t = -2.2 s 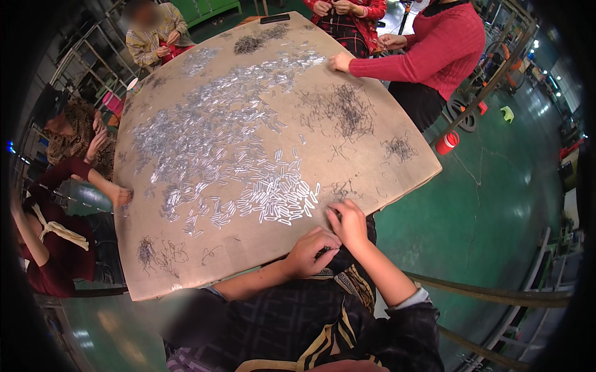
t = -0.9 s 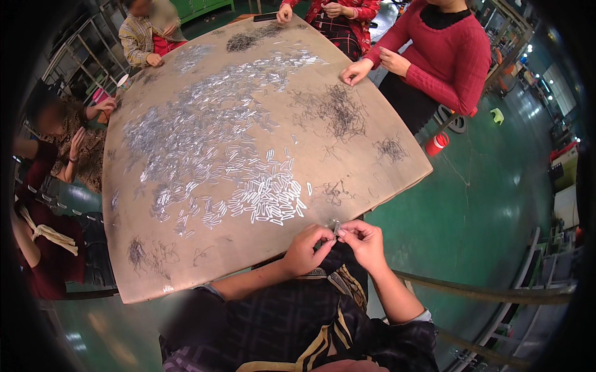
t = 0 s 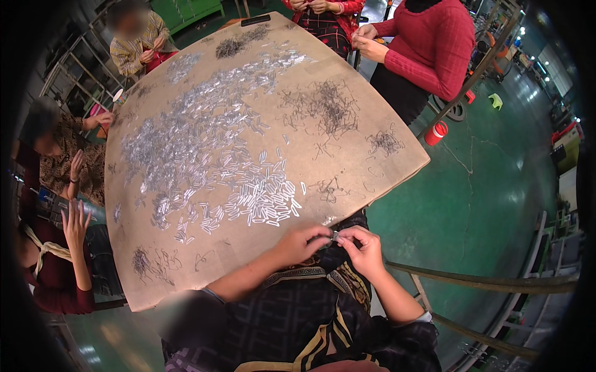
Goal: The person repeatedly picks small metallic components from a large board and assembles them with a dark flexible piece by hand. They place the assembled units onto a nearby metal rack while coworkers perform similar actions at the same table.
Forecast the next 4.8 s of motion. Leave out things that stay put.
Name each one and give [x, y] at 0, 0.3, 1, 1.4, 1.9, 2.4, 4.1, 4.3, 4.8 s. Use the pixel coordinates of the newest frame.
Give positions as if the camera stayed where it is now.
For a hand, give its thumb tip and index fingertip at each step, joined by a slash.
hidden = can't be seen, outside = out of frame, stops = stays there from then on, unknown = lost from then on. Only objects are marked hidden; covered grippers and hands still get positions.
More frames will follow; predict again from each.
shiny oblong metal clip: [304, 188] [304, 188] [304, 188] [304, 188] [304, 188] [295, 203] [334, 243] [339, 245] [338, 235]
left hand: [323, 239]/[325, 231] [302, 197]/[305, 191] [317, 199]/[317, 199] [322, 235]/[322, 231] [320, 246]/[321, 244] [323, 252]/[324, 249] [326, 200]/[330, 195] [325, 198]/[325, 195] [324, 230]/[322, 227]
right hand: [340, 239]/[339, 235] [338, 240]/[337, 235] [337, 240]/[337, 236] [332, 241]/[332, 236] [312, 217]/[312, 211] [300, 208]/[300, 203] [333, 243]/[333, 239] [334, 247]/[334, 242] [332, 242]/[333, 238]

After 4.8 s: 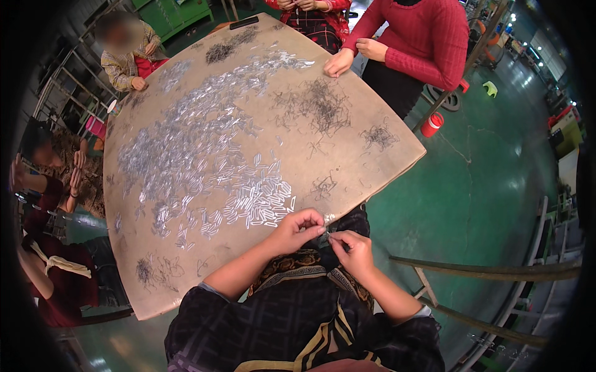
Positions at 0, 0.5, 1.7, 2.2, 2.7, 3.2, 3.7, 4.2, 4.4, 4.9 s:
shiny oblong metal clip: hidden hidden hidden [326, 211] [333, 227] stops
left hand: [322, 229]/[320, 226] [320, 235]/[317, 232] [322, 247]/[321, 244] [325, 240]/[323, 235] [326, 238]/[324, 233] [318, 203]/[317, 200] [321, 200]/[319, 196] [323, 216]/[322, 213] [322, 234]/[322, 230] [324, 231]/[324, 228]
right hand: [331, 240]/[332, 236] [329, 241]/[328, 236] [302, 214]/[303, 212] [326, 215]/[327, 212] [337, 232]/[337, 228] [338, 234]/[338, 230] [333, 237]/[335, 233] stops

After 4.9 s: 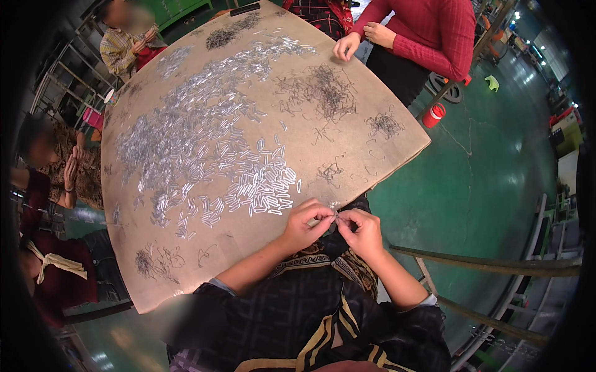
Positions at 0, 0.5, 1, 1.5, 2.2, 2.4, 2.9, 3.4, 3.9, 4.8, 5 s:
chain of metal clips and dark wire hooks: [335, 217] [331, 224] hidden hidden [334, 224] [335, 224] [337, 224] [336, 224] [339, 218] [358, 220] [384, 221]
shiny oblong metal clip: [299, 186] [299, 186] [299, 183] [311, 195] [335, 217] [336, 221] [339, 222] [339, 221] [342, 214] hidden hidden
left hand: [330, 219]/[330, 215] [325, 229]/[324, 226] [326, 239]/[325, 237] [329, 240]/[328, 238] [330, 230]/[329, 227] [330, 232]/[329, 228] [324, 184]/[320, 181] [313, 167]/[311, 164] [330, 199]/[330, 196] [352, 194]/[354, 182] [344, 190]/[345, 177]
right hand: [338, 222]/[340, 217] [333, 212]/[335, 211] [300, 188]/[305, 185] [308, 188]/[308, 186] [338, 221]/[336, 216] [339, 224]/[338, 217] [343, 226]/[342, 220] [343, 225]/[343, 221] [343, 219]/[345, 215] [373, 213]/[379, 212] [413, 210]/[416, 214]

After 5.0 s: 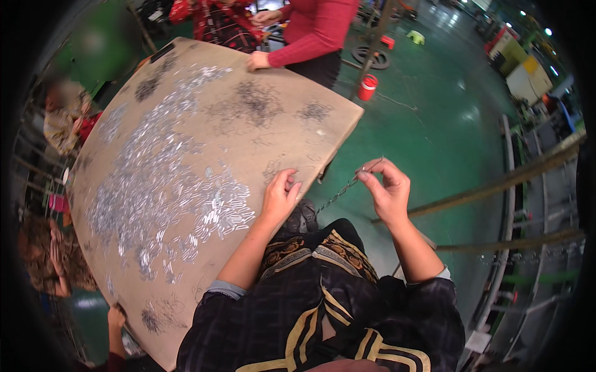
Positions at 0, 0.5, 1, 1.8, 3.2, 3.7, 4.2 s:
chain of metal clips and dark wire hooks: [337, 195] [453, 182] [531, 211] [555, 249] hidden hidden hidden
left hand: [297, 185]/[294, 173] [292, 187]/[292, 178] [288, 187]/[289, 180] [288, 188]/[289, 182] [286, 181]/[288, 178] [268, 180]/[268, 179] [271, 180]/[270, 179]
right hand: [359, 175]/[365, 177] [501, 155]/[496, 156] [579, 190]/[574, 187] unknown

